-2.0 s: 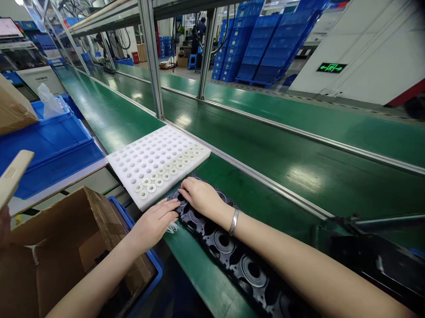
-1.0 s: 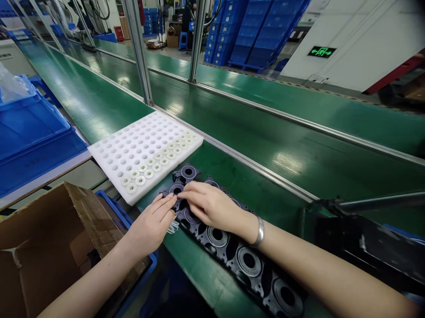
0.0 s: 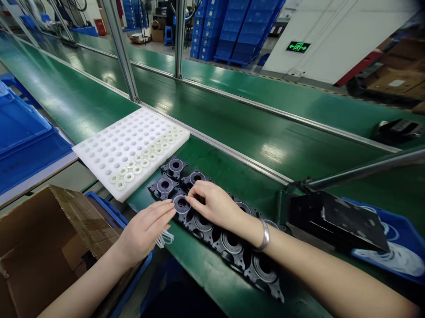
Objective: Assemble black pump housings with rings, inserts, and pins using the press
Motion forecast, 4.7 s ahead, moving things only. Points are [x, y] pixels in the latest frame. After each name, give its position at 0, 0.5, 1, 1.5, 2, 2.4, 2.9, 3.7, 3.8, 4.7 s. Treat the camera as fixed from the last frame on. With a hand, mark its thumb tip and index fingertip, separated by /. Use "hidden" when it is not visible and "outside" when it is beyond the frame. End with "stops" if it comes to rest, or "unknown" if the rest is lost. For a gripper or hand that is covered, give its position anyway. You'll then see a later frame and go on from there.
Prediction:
bunch of white sealing rings: [165, 238] [174, 237] [175, 238] [177, 240] [198, 247] [194, 270] [191, 255] [198, 259] [200, 260] [229, 277]
white sealing ring: hidden hidden hidden hidden [204, 234] [206, 220] [203, 216] [206, 217] [208, 219] [210, 216]
left hand: [164, 223]/[177, 212] [173, 226]/[187, 214] [175, 226]/[188, 214] [180, 225]/[189, 222] [198, 237]/[205, 229] [190, 247]/[205, 230] [190, 240]/[205, 228] [191, 242]/[210, 231] [194, 241]/[211, 231] [221, 263]/[243, 245]
right hand: [188, 197]/[192, 202] [192, 200]/[180, 196] [195, 205]/[202, 208] [195, 232]/[191, 221] [214, 240]/[220, 242] [214, 227]/[220, 235] [208, 208]/[210, 208] [227, 241]/[217, 235] [230, 244]/[219, 235] [259, 285]/[253, 277]

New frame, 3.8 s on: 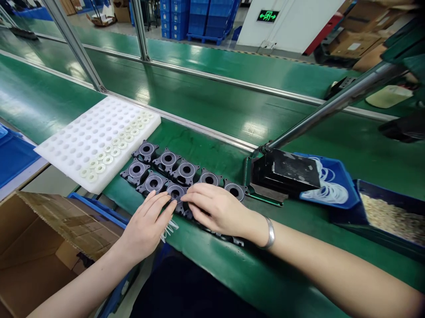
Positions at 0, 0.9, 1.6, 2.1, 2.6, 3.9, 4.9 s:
bunch of white sealing rings: [169, 230] [190, 237] [182, 242] [190, 243] [195, 244] [221, 259] [224, 268]
white sealing ring: hidden [200, 226] [202, 206] [202, 205] [203, 204] [207, 207] [207, 207]
left hand: [164, 216]/[177, 204] [186, 228]/[200, 208] [182, 224]/[195, 210] [192, 228]/[204, 216] [195, 229]/[207, 217] [218, 245]/[236, 234] [223, 252]/[232, 240]
right hand: [189, 210]/[182, 205] [206, 235]/[209, 232] [207, 199]/[210, 204] [211, 200]/[202, 197] [223, 221]/[218, 220] [243, 212]/[245, 215] [256, 244]/[242, 236]

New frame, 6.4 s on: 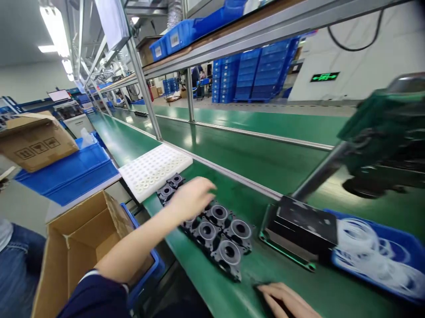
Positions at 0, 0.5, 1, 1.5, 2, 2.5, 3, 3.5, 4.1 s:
white-capped rotor insert: hidden hidden [140, 186] [139, 182] [138, 179] [155, 189] [160, 187] [169, 191] [171, 197]
white-capped rotor insert: hidden hidden hidden hidden [130, 186] [146, 195] [148, 187] [158, 194] [160, 198]
white-capped rotor insert: hidden hidden hidden hidden hidden [160, 185] [172, 181] [175, 182] [177, 188]
white-capped rotor insert: hidden hidden hidden hidden hidden [163, 188] [177, 187] stops
left hand: [209, 195]/[215, 194] [137, 191]/[138, 190] [132, 181]/[133, 183] [143, 186]/[143, 184] [131, 175]/[132, 178] [144, 182]/[146, 181] [156, 184]/[153, 183] [164, 190]/[161, 175] [166, 194]/[164, 177]

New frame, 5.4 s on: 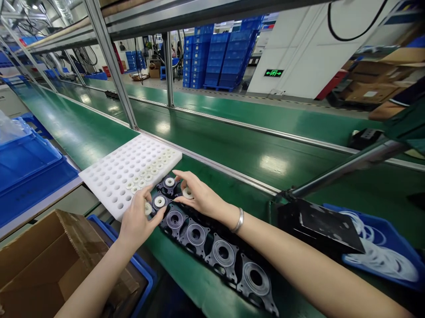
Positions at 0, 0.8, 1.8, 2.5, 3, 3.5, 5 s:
white-capped rotor insert: [147, 208] [171, 214] [175, 217] stops
white-capped rotor insert: [188, 193] [197, 187] hidden hidden [190, 191] stops
white-capped rotor insert: hidden hidden hidden hidden [125, 178] [110, 182] [218, 239]
white-capped rotor insert: hidden hidden hidden hidden hidden [106, 187] [203, 251]
white-capped rotor insert: hidden hidden hidden hidden hidden [131, 176] [248, 247]
white-capped rotor insert: hidden hidden hidden hidden hidden [142, 179] [258, 247]
left hand: [164, 207]/[154, 187] [181, 216]/[176, 193] [131, 187]/[127, 187] [137, 186]/[136, 183] [118, 174]/[121, 177] [102, 174]/[109, 175] [224, 252]/[218, 229]
right hand: [176, 200]/[173, 172] [184, 193]/[185, 176] [143, 195]/[141, 196] [142, 179]/[143, 178] [139, 190]/[141, 186] [133, 169]/[139, 178] [244, 267]/[241, 241]

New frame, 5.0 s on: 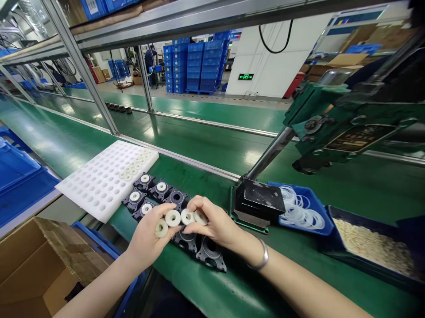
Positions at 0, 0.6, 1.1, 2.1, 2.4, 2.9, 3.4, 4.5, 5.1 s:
white-capped rotor insert: [173, 217] [170, 221] [163, 193] [176, 196] stops
white-capped rotor insert: [161, 228] [158, 227] [156, 200] [163, 212] [165, 217] stops
white-capped rotor insert: [187, 216] [183, 218] [195, 192] [197, 205] stops
white-capped rotor insert: [200, 217] [193, 219] [205, 198] [219, 201] [219, 215] stops
left hand: [177, 227]/[173, 209] [169, 224]/[173, 206] [171, 199]/[166, 192] [173, 208]/[174, 201] [176, 217]/[176, 206] [178, 221]/[179, 204] [177, 217]/[180, 201] [126, 175]/[123, 173] [129, 182]/[128, 180]
right hand: [184, 231]/[189, 216] [179, 229]/[175, 213] [187, 194]/[191, 194] [205, 204]/[205, 191] [211, 222]/[209, 201] [228, 228]/[226, 213] [234, 225]/[228, 218] [238, 220]/[234, 217] [241, 222]/[237, 219]

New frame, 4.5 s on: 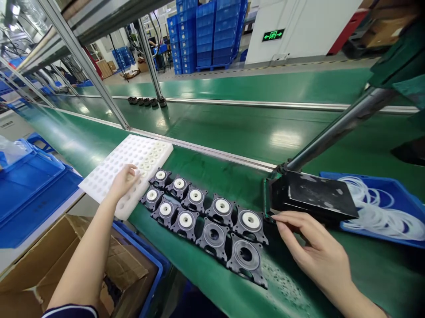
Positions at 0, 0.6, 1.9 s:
pair of white-capped rotor inserts: hidden [136, 179] [190, 207]
left hand: [139, 173]/[136, 170] [143, 180]/[142, 178] [183, 194]/[197, 193]
right hand: [281, 225]/[274, 221] [284, 227]/[278, 223] [292, 230]/[284, 228]

